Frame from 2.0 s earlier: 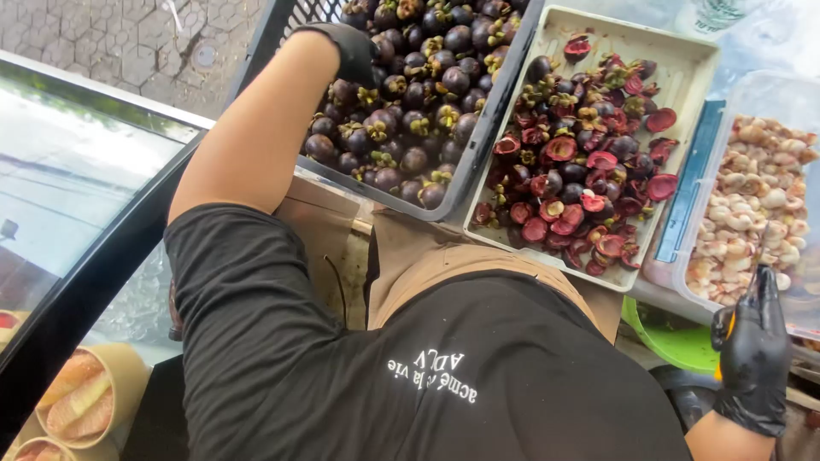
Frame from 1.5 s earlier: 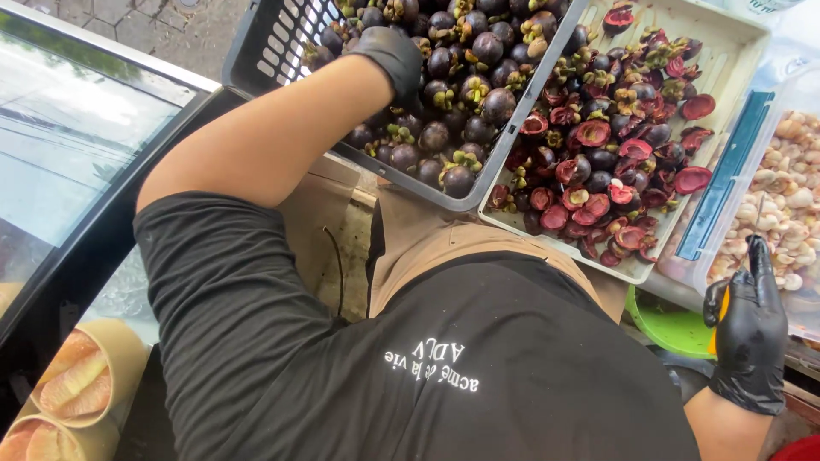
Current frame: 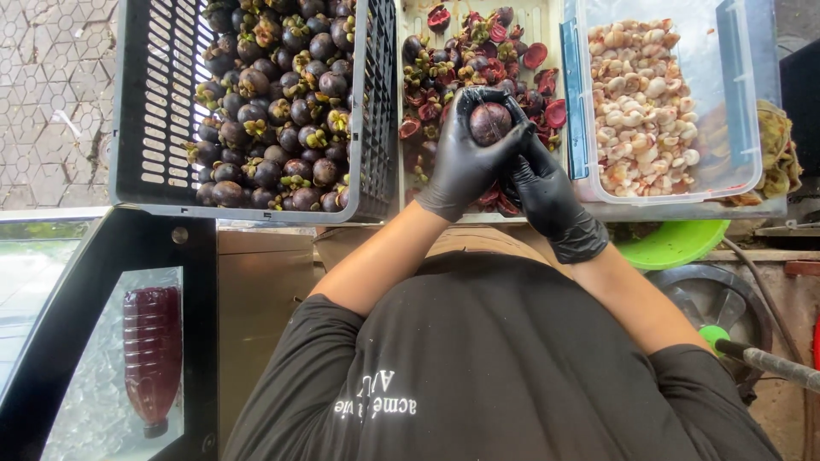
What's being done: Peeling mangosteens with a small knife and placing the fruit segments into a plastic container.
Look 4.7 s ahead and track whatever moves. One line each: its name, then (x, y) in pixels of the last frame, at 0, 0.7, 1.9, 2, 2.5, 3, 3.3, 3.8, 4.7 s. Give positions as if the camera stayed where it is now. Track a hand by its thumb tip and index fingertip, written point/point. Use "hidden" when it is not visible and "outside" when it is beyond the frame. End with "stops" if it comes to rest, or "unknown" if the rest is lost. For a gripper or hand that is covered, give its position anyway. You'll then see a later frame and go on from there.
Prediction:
small knife with yellow handle: (515, 166) (518, 159) (551, 160) (556, 162) (638, 181) (646, 189) (648, 185) (638, 192) (597, 203)
dark purple mangosteen: (489, 123) (498, 122) (512, 130) (516, 131) (570, 128) (583, 134) (582, 136) (576, 138) (572, 138)
left hand: (528, 132)/(504, 92) (511, 129)/(498, 103) (528, 154)/(527, 108) (532, 154)/(531, 110) (582, 157)/(591, 108) (592, 162)/(603, 114) (591, 166)/(604, 120) (587, 162)/(593, 125) (583, 156)/(579, 121)
right hand: (509, 158)/(505, 121) (512, 141)/(511, 105) (558, 143)/(542, 159) (568, 148)/(548, 160) (642, 203)/(640, 169) (649, 208)/(644, 175) (642, 198)/(644, 166) (640, 190)/(632, 167) (606, 182)/(585, 166)

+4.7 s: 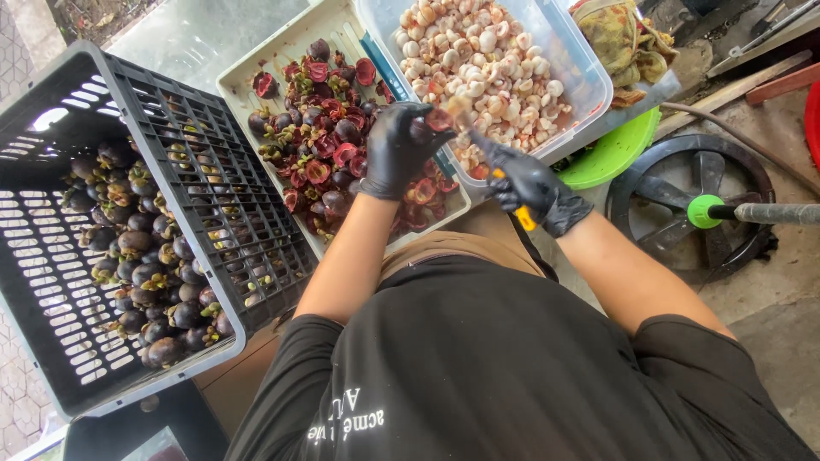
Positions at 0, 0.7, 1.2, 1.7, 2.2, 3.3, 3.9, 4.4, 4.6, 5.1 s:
small knife with yellow handle: (493, 166) (520, 135) (419, 194) (443, 205) (483, 188) (461, 137) (599, 122) (601, 126) (599, 127) (550, 132)
dark purple mangosteen: (430, 125) (333, 143) (332, 173) (371, 186) (414, 134) hidden hidden hidden hidden hidden
left hand: (452, 135)/(426, 109) (355, 151)/(334, 121) (350, 191)/(338, 148) (402, 207)/(386, 149) (436, 152)/(415, 103) (322, 258)/(285, 198) (134, 300)/(107, 266) (262, 240)/(241, 196) (196, 203)/(180, 173) (225, 206)/(223, 175)
right hand: (487, 146)/(467, 136) (527, 152)/(511, 126) (446, 209)/(408, 184) (450, 225)/(419, 190) (489, 183)/(465, 165) (475, 148)/(466, 127) (583, 129)/(573, 96) (596, 131)/(593, 133) (596, 134)/(595, 135) (555, 139)/(543, 138)

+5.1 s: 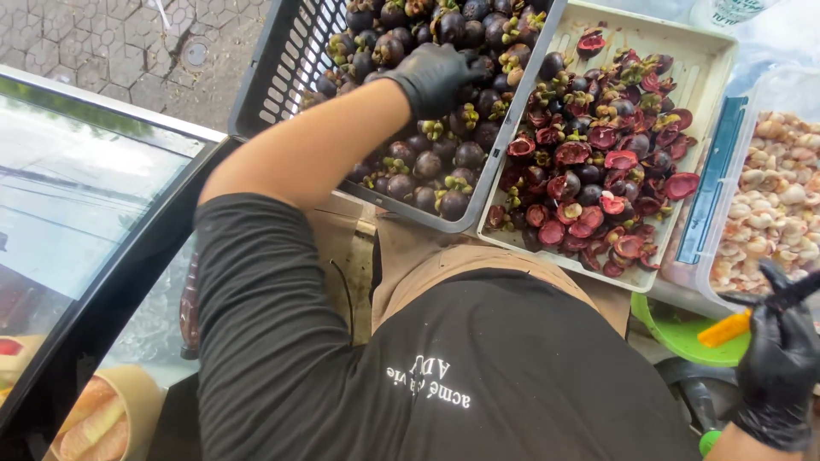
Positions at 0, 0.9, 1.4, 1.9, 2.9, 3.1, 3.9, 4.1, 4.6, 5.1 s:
small knife with yellow handle: (766, 309) (636, 244) (617, 240) (612, 233) (611, 193) (612, 198) (616, 219) (617, 224) (653, 193) (733, 247)
dark purple mangosteen: hidden (612, 182) (608, 184) (612, 187) (599, 160) (598, 160) (594, 169) (603, 168) (588, 151) (709, 193)
left hand: (450, 92)/(477, 69) (629, 238)/(627, 139) (642, 207)/(629, 168) (635, 203)/(628, 167) (595, 145)/(607, 153) (619, 173)/(615, 153) (604, 169)/(606, 162) (607, 174)/(613, 166) (573, 135)/(593, 145) (690, 196)/(718, 180)
right hand: (766, 317)/(753, 306) (653, 227)/(649, 172) (631, 214)/(630, 170) (625, 209)/(633, 169) (607, 186)/(620, 145) (603, 185)/(616, 147) (600, 181)/(604, 153) (619, 184)/(612, 157) (673, 172)/(649, 173) (730, 241)/(756, 201)

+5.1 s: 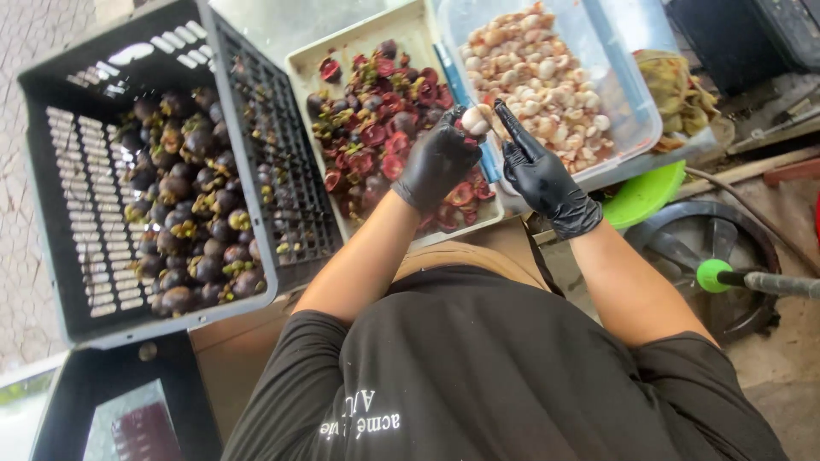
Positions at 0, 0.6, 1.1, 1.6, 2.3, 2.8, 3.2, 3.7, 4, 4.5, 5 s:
small knife with yellow handle: (510, 151) (572, 155) (571, 154) (553, 140) hidden hidden hidden (388, 140) (396, 141) (409, 135) (421, 130)
dark purple mangosteen: (473, 123) (526, 108) (511, 100) hidden hidden hidden hidden hidden hidden hidden hidden
dark purple mangosteen: hidden hidden hidden hidden hidden hidden hidden (354, 107) (364, 117) (369, 121) (384, 122)
left hand: (461, 135)/(471, 109) (505, 112)/(506, 112) (489, 95)/(495, 98) (338, 62)/(380, 53) (247, 112)/(234, 83) unknown
right hand: (503, 150)/(496, 110) (565, 142)/(560, 108) (574, 130)/(560, 106) (553, 118)/(533, 103) unknown

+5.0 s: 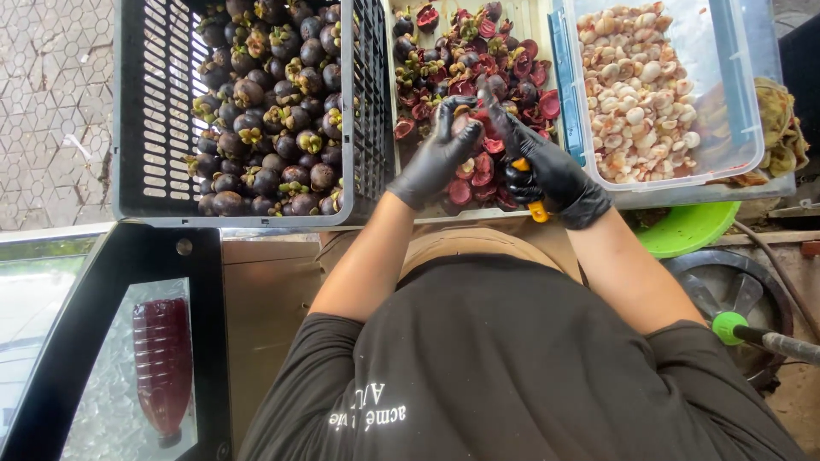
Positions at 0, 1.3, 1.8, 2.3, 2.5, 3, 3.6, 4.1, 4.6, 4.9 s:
small knife with yellow handle: (512, 150) hidden (522, 162) (517, 137) (525, 167) (633, 167) (664, 163) (658, 182) (642, 192) (637, 195)
dark purple mangosteen: (468, 128) (493, 149) (489, 164) (475, 145) (474, 134) (600, 126) (633, 104) hidden hidden hidden
left hand: (473, 124)/(472, 109) (515, 153)/(516, 145) (510, 171)/(515, 138) (472, 149)/(484, 146) (487, 161)/(494, 157) (577, 125)/(575, 126) (622, 97)/(620, 103) (486, 62)/(468, 42) (260, 124)/(253, 100) (273, 207)/(305, 162)
right hand: (512, 131)/(483, 122) (500, 160)/(487, 136) (517, 149)/(490, 137) (511, 117)/(499, 128) (512, 159)/(498, 130) (627, 144)/(623, 113) (680, 144)/(658, 129) (654, 206)/(659, 184) (631, 184)/(637, 162) (612, 191)/(640, 159)

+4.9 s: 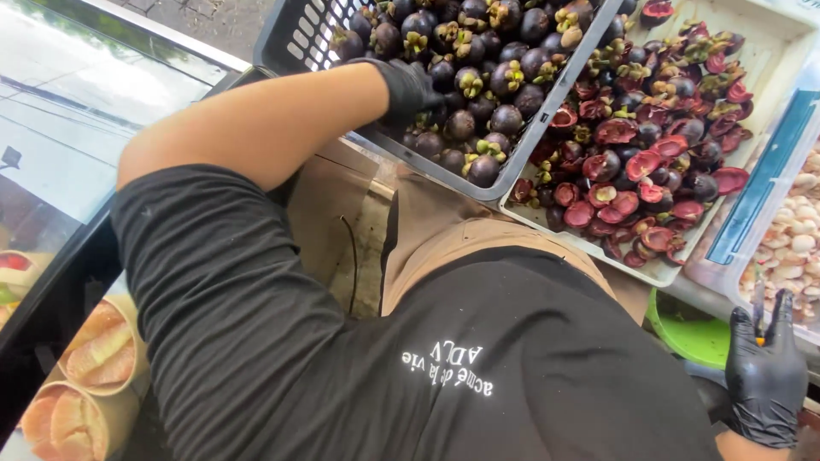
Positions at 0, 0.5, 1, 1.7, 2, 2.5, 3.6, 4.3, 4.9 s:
small knife with yellow handle: (760, 330) (743, 297) (729, 315) (712, 275) (704, 255) (683, 233) (686, 234) (701, 231) (784, 309)
dark purple mangosteen: hidden hidden outside (694, 138) (677, 177) (662, 175) (646, 178) (648, 174) (733, 228)
left hand: (389, 136)/(439, 106) (447, 126)/(441, 108) outside (669, 137)/(692, 133) (674, 165)/(691, 147) (690, 202)/(687, 148) (654, 192)/(658, 168) (654, 199)/(657, 157) (731, 263)/(788, 210)
right hand: (736, 313)/(786, 299) (732, 295)/(768, 275) (714, 301)/(746, 275) (729, 271)/(740, 210) (715, 247)/(736, 185) (674, 230)/(706, 180) (695, 207)/(685, 172) (727, 210)/(711, 258) (767, 331)/(795, 293)

